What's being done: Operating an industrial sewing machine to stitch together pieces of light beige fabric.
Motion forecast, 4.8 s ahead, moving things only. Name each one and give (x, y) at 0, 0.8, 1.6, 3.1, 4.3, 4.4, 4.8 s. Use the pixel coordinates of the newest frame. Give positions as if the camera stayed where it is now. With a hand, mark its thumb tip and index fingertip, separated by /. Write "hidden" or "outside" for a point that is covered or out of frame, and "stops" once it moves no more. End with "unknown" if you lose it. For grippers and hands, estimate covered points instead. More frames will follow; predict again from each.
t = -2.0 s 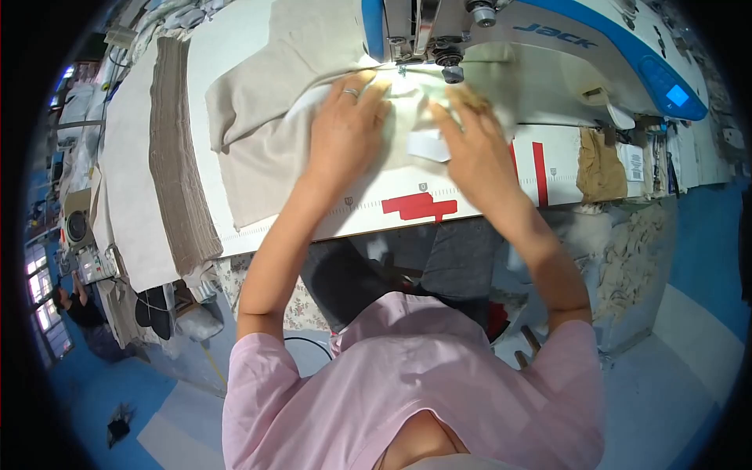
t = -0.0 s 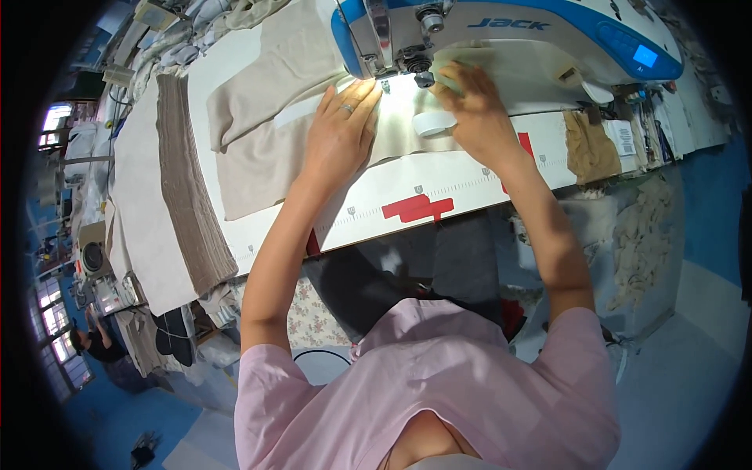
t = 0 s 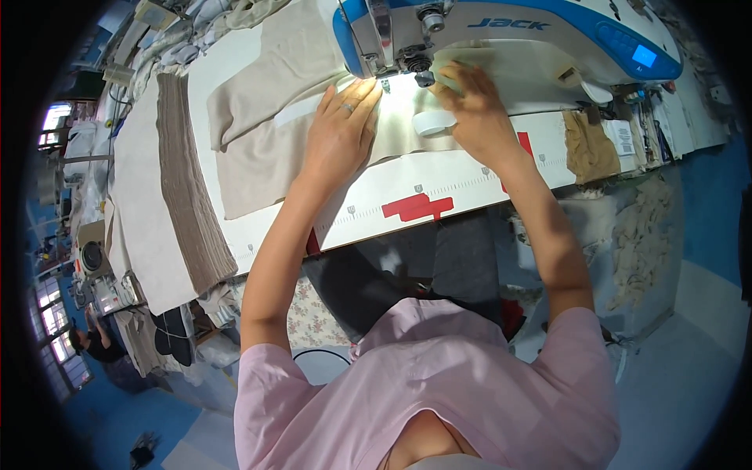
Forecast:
beige fabric panel: (347, 112) (346, 109) (344, 110) (360, 152) (340, 155) (328, 159) (311, 162)
white fabric strip: (432, 121) (404, 108) (411, 106) (396, 247) (481, 158) (440, 185) (424, 176)
left hand: (371, 114)/(379, 90) (372, 116)/(379, 93) (373, 117)/(381, 95) (301, 170)/(314, 167) (379, 209)/(367, 190) (382, 205)/(369, 187) (397, 194)/(388, 186)
right hand: (458, 107)/(429, 84) (432, 82)/(423, 73) (437, 87)/(424, 74) (415, 220)/(403, 208) (506, 146)/(505, 133) (468, 167)/(465, 152) (446, 170)/(440, 152)

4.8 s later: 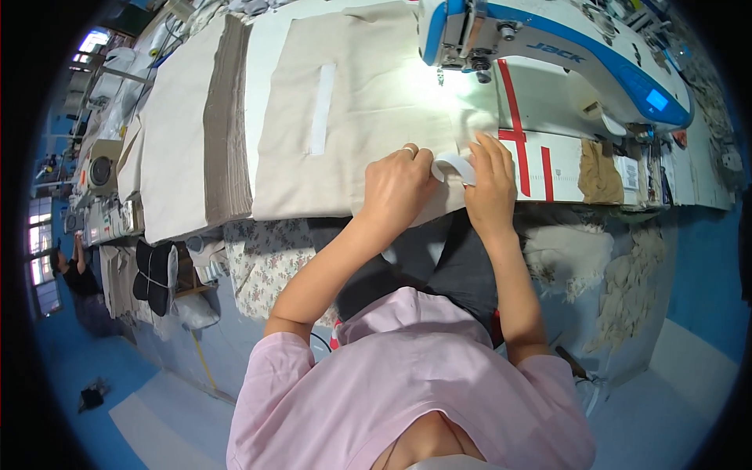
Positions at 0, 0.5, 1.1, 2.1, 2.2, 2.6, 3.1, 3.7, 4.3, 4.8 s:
beige fabric panel: (367, 117) (362, 117) (349, 118) (340, 125) stops
white fabric strip: (454, 163) (442, 155) (432, 183) (430, 227) (428, 225) (459, 208) (566, 190) (615, 156) (552, 139) (556, 141)
left hand: (427, 173)/(421, 164) (251, 188)/(238, 181) (346, 103)/(335, 82) (415, 146)/(412, 144) (370, 131)/(372, 131) (295, 167)/(286, 158) (472, 185)/(482, 175) (522, 127)/(539, 113) (517, 152)/(531, 118) (525, 187)/(542, 163)
right hand: (474, 163)/(473, 145) (479, 152)/(475, 132) (453, 166)/(450, 150) (440, 192)/(444, 179) (441, 192)/(444, 179) (489, 185)/(490, 170) (585, 187)/(602, 177) (609, 162)/(616, 154) (629, 166)/(627, 162) (628, 163)/(632, 157)

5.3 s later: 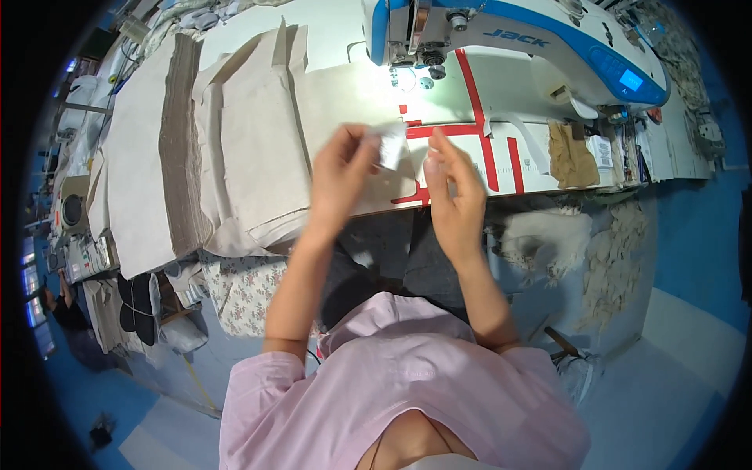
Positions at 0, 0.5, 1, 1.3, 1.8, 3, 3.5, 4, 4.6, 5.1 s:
beige fabric panel: (288, 147) (290, 139) (295, 131) (294, 133) (292, 128) (298, 114) (298, 105) (300, 101) (279, 112) (276, 121)
small white printed label: (389, 146) (378, 128) (378, 126) (377, 128) (385, 119) (390, 91) (390, 87) (390, 91) (380, 77) (371, 66)
left hand: (377, 137)/(377, 137) (379, 120)/(367, 121) (378, 120)/(365, 119) (379, 120)/(365, 120) (372, 145)/(387, 125) (363, 111)/(390, 100) (365, 101)/(386, 88) (356, 97)/(377, 84) (355, 96)/(373, 83) (225, 164)/(207, 162)
right hand: (431, 160)/(431, 138) (406, 152)/(397, 135) (403, 150)/(393, 131) (401, 151)/(393, 130) (401, 150)/(396, 129) (402, 120)/(399, 108) (404, 115)/(399, 102) (406, 117)/(400, 104) (407, 114)/(401, 103) (396, 116)/(391, 104)

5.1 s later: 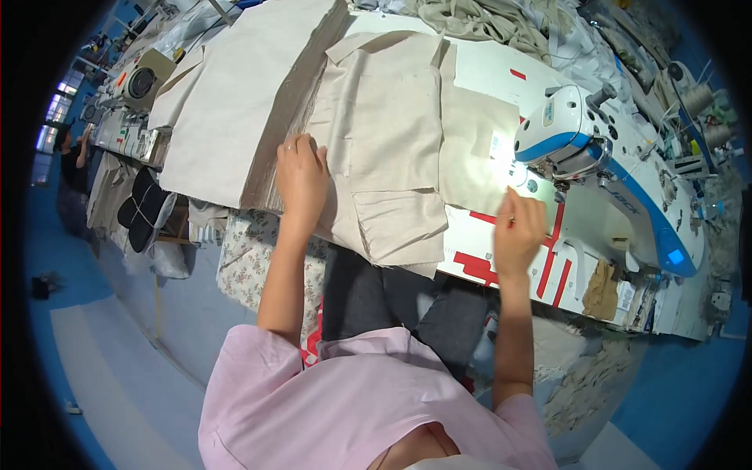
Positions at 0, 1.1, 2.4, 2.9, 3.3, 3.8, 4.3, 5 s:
beige fabric panel: (405, 147) (378, 171) (373, 169) (470, 6) (481, 110) stops
beige fabric panel: (241, 100) (241, 100) (241, 100) (241, 100) (241, 100) (236, 98) (227, 105) (228, 80)
left hand: (324, 148)/(309, 134) (329, 172)/(318, 160) (337, 103)/(333, 95) outside (236, 176)/(231, 156) (215, 178)/(216, 174) (204, 174)/(207, 175) (177, 145)/(185, 138)
right hand: (497, 199)/(499, 188) (445, 134)/(452, 125) (431, 162)/(437, 132) (444, 21)/(453, 2) (334, 157)/(343, 135) (272, 172)/(279, 140) (380, 135)/(381, 124) (216, 135)/(224, 123)

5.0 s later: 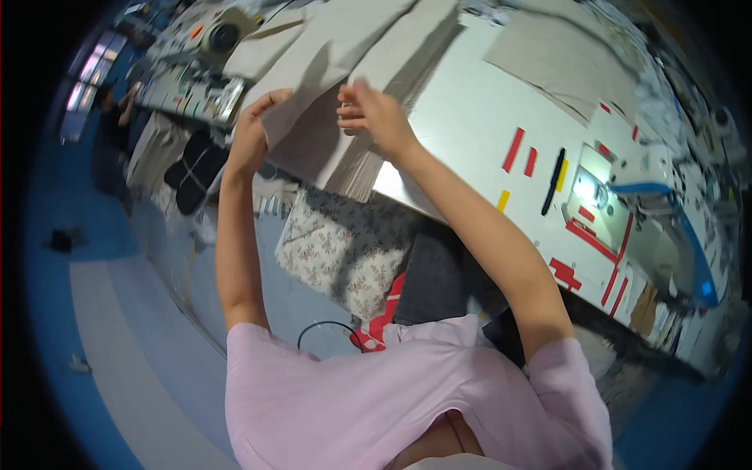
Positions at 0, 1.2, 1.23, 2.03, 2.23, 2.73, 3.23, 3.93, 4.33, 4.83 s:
beige fabric panel: (335, 53) (470, 166) (471, 165) (470, 162) (469, 159) (474, 162) (510, 196) (532, 196) (533, 193) (547, 214)
left hand: (281, 108)/(289, 102) (503, 250)/(500, 248) (503, 250)/(500, 248) (500, 245)/(497, 248) (495, 243)/(493, 245) (429, 210)/(431, 200) (550, 155)/(561, 135) (554, 158)/(546, 146) (498, 130)/(486, 126) (558, 182)/(563, 158)
right hand: (341, 105)/(337, 96) (535, 249)/(523, 257) (534, 249)/(522, 258) (527, 245)/(514, 255) (524, 248)/(514, 257) (526, 255)/(517, 264) (542, 301)/(540, 307) (554, 245)/(574, 233) (557, 246)/(575, 236) (568, 261)/(590, 252)

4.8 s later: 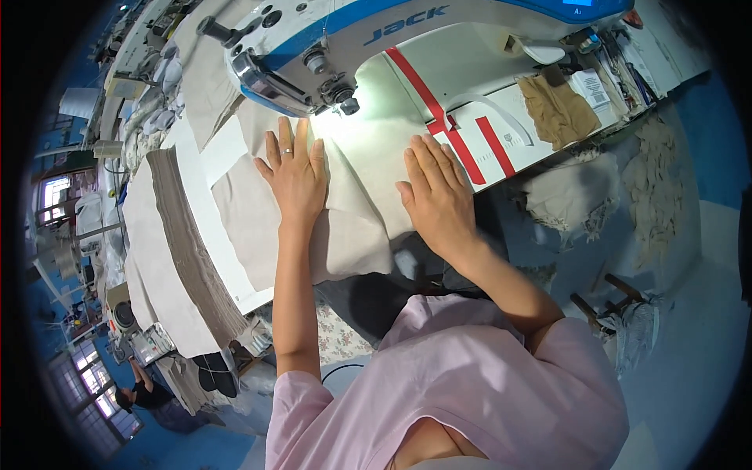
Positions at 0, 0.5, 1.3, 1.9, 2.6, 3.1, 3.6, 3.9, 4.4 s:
beige fabric panel: (331, 188) (343, 180) (335, 169) (333, 174) stops
white fabric strip: (499, 114) (499, 114) (448, 92) (368, 148) (364, 161) (358, 159) (362, 161) (362, 161) (357, 156)
left hand: (318, 145)/(304, 121) (323, 137)/(304, 118) (371, 170)/(370, 153) (359, 129)/(355, 136) (347, 132)/(339, 142) (337, 125)/(330, 130) (342, 126)/(333, 130) stops
right hand: (401, 188)/(409, 153) (410, 177)/(418, 143) (423, 134)/(417, 122) (383, 168)/(380, 169) (382, 178)/(368, 162) (372, 180)/(364, 157) stops

